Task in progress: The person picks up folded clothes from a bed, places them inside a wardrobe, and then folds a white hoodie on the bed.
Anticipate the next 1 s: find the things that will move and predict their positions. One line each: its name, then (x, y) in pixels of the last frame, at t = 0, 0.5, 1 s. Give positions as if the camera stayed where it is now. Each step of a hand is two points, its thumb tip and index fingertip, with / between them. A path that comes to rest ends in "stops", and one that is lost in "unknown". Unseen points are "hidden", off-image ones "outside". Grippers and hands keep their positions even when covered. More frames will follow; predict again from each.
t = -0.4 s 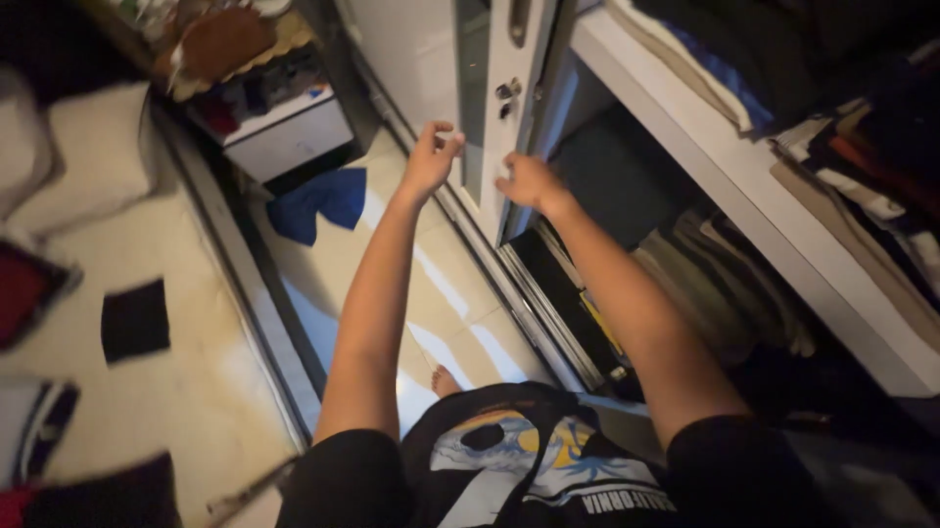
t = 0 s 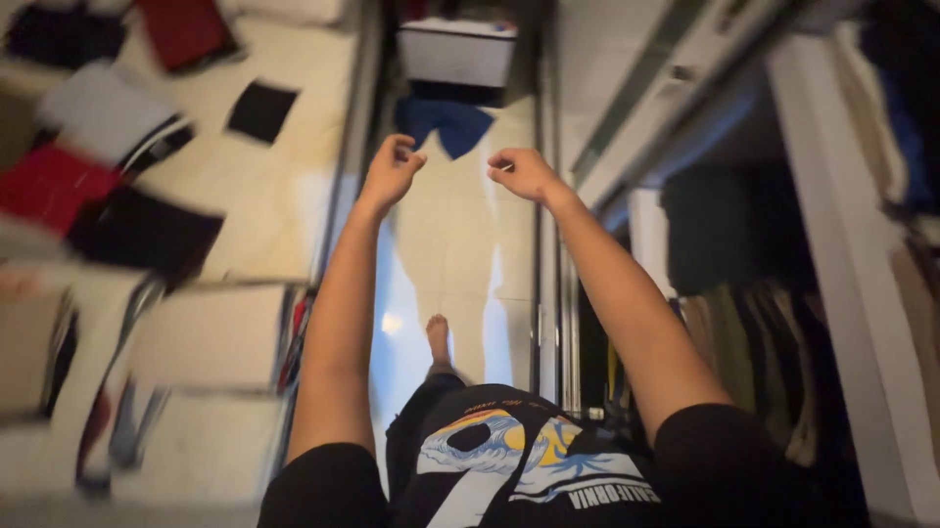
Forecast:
left hand: (422, 156)/(414, 143) (225, 343)/(208, 332) (187, 384)/(173, 373)
right hand: (489, 172)/(488, 163) (309, 303)/(300, 294) (272, 345)/(272, 335)

